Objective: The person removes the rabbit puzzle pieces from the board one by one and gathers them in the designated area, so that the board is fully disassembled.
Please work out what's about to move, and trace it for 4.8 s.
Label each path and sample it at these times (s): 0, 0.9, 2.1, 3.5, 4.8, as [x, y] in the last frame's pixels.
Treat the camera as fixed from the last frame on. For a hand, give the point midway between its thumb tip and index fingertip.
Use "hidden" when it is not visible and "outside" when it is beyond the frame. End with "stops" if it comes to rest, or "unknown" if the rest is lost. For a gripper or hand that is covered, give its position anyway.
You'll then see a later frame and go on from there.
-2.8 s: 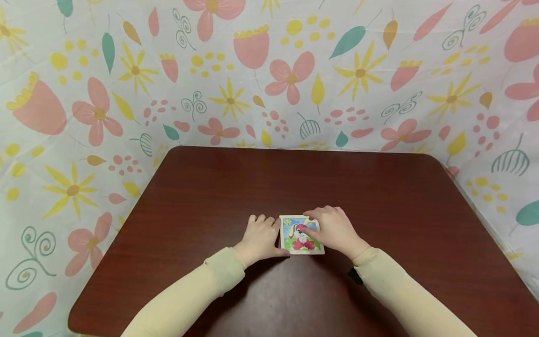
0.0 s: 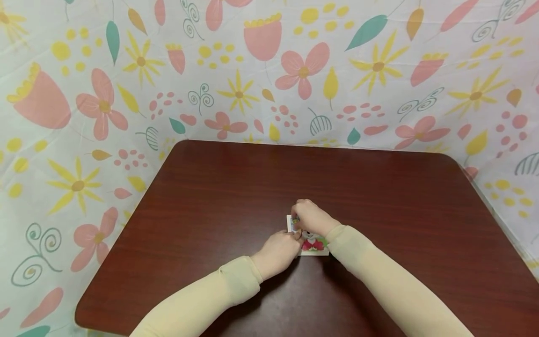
blue corner puzzle piece with yellow sun: [296, 221] [297, 215] [299, 224] [346, 227] [335, 222]
right hand: [302, 225] [302, 222] [305, 218] [352, 222] [341, 212]

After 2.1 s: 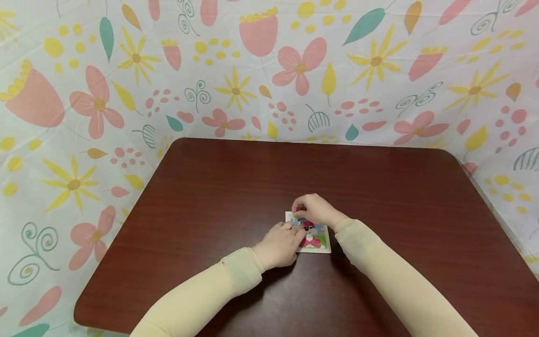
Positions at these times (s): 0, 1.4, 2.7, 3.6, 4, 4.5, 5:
blue corner puzzle piece with yellow sun: [296, 221] [344, 224] [332, 219] stops
blue and red edge puzzle piece: [307, 223] [307, 223] [307, 223] [290, 214] stops
left hand: [309, 243] [306, 239] [306, 238] stops
right hand: [303, 215] [350, 219] [339, 209] [298, 218] stops

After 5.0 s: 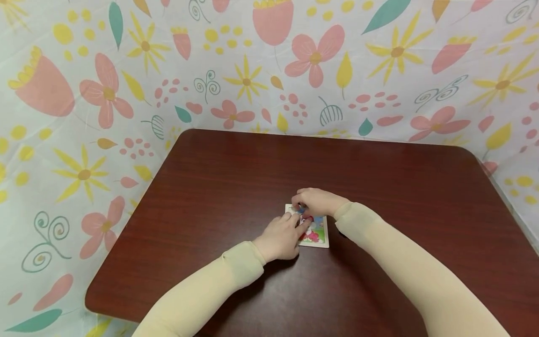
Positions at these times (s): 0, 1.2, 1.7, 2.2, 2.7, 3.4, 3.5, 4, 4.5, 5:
blue and red edge puzzle piece: [303, 210] [306, 209] [306, 211] [307, 209] [312, 207] [356, 203] [361, 206] [372, 219] [367, 219] [366, 219]
left hand: [313, 233] [321, 232] stops
right hand: [308, 215] [311, 210] [311, 210] [313, 210] [321, 203] [363, 200] [369, 201] [379, 216] [374, 214] [374, 215]

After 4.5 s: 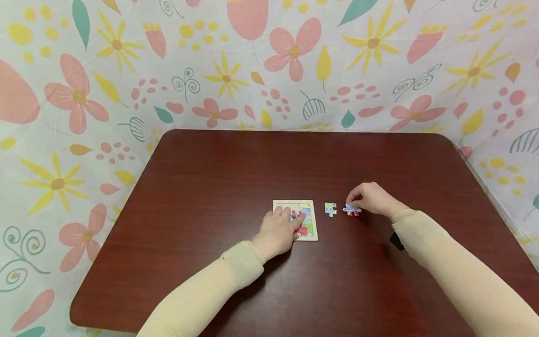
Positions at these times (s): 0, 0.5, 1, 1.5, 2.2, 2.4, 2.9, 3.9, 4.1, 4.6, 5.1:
blue corner puzzle piece with pale yellow cloud: [305, 207] [305, 207] [305, 207] [305, 207] [303, 210] [303, 209] [301, 208] [357, 203] [369, 205] [371, 210] [369, 210]
right hand: [358, 205] [358, 205] [354, 195] [323, 198] [311, 213] [311, 210] [309, 207] [361, 196] [374, 198] [376, 203] [372, 204]

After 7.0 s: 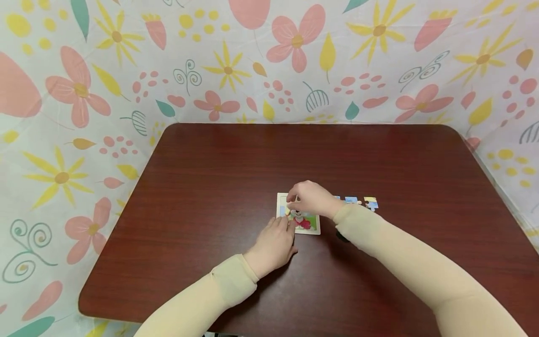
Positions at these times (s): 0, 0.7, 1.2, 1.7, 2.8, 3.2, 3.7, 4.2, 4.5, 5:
blue edge puzzle piece with yellow rabbit ear: [285, 211] [284, 210] [285, 210] [288, 208] [317, 207] [343, 217] [340, 221] stops
right hand: [297, 206] [295, 212] [295, 210] [296, 209] [326, 203] [353, 214] [348, 218] stops

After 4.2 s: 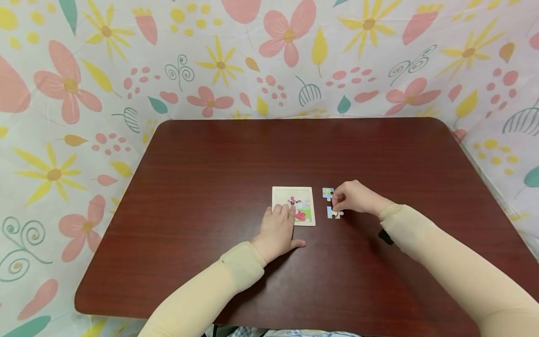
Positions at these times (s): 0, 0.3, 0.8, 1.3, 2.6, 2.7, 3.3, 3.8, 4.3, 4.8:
center puzzle piece with white rabbit face: [296, 206] [296, 206] [296, 206] [296, 206] [293, 205] [293, 204] [293, 205] [297, 205] [300, 203] [317, 205]
right hand: [344, 209] [342, 210] [342, 210] [326, 195] [300, 204] [300, 204] [301, 201] [301, 199] [305, 195] [326, 196]

